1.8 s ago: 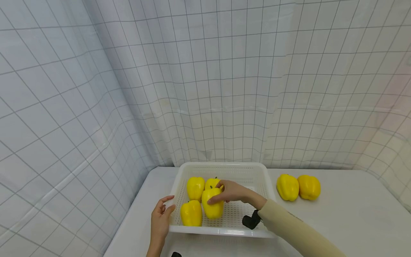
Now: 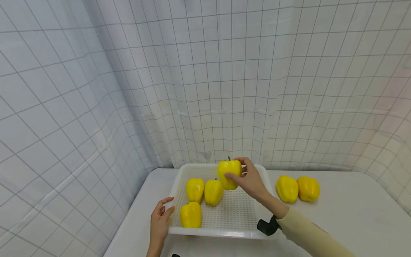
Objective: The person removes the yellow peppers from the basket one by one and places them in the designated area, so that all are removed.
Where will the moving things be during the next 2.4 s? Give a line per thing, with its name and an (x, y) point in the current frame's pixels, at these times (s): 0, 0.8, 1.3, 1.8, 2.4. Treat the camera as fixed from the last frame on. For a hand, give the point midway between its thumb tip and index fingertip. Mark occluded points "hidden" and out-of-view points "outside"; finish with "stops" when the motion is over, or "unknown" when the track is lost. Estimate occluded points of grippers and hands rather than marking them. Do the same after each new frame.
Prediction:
yellow bell pepper: (229, 174) (262, 164) (286, 161) (303, 162) (322, 170)
right hand: (221, 167) (255, 157) (279, 155) (298, 157) (317, 165)

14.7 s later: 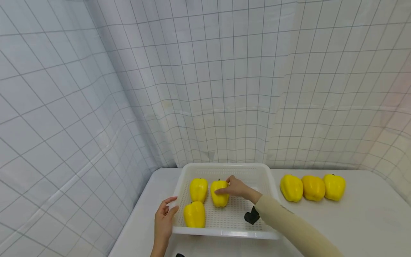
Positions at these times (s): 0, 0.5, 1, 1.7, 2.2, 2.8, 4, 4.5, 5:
yellow bell pepper: hidden (220, 192) (223, 187) (228, 180) (238, 175) (255, 174) (297, 184) (312, 183) (331, 186)

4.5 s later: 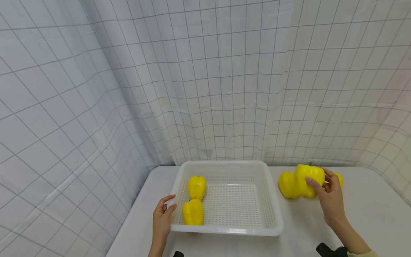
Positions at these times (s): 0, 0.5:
yellow bell pepper: (310, 180) (329, 183)
right hand: (304, 175) (324, 177)

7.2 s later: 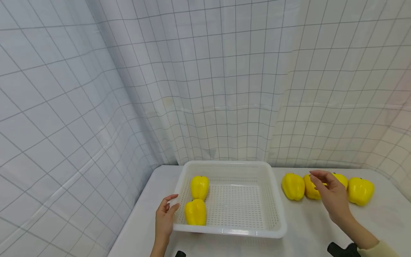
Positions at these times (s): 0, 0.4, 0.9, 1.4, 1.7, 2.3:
right hand: (300, 174) (285, 179) (273, 188) (260, 193) (250, 195) (236, 197)

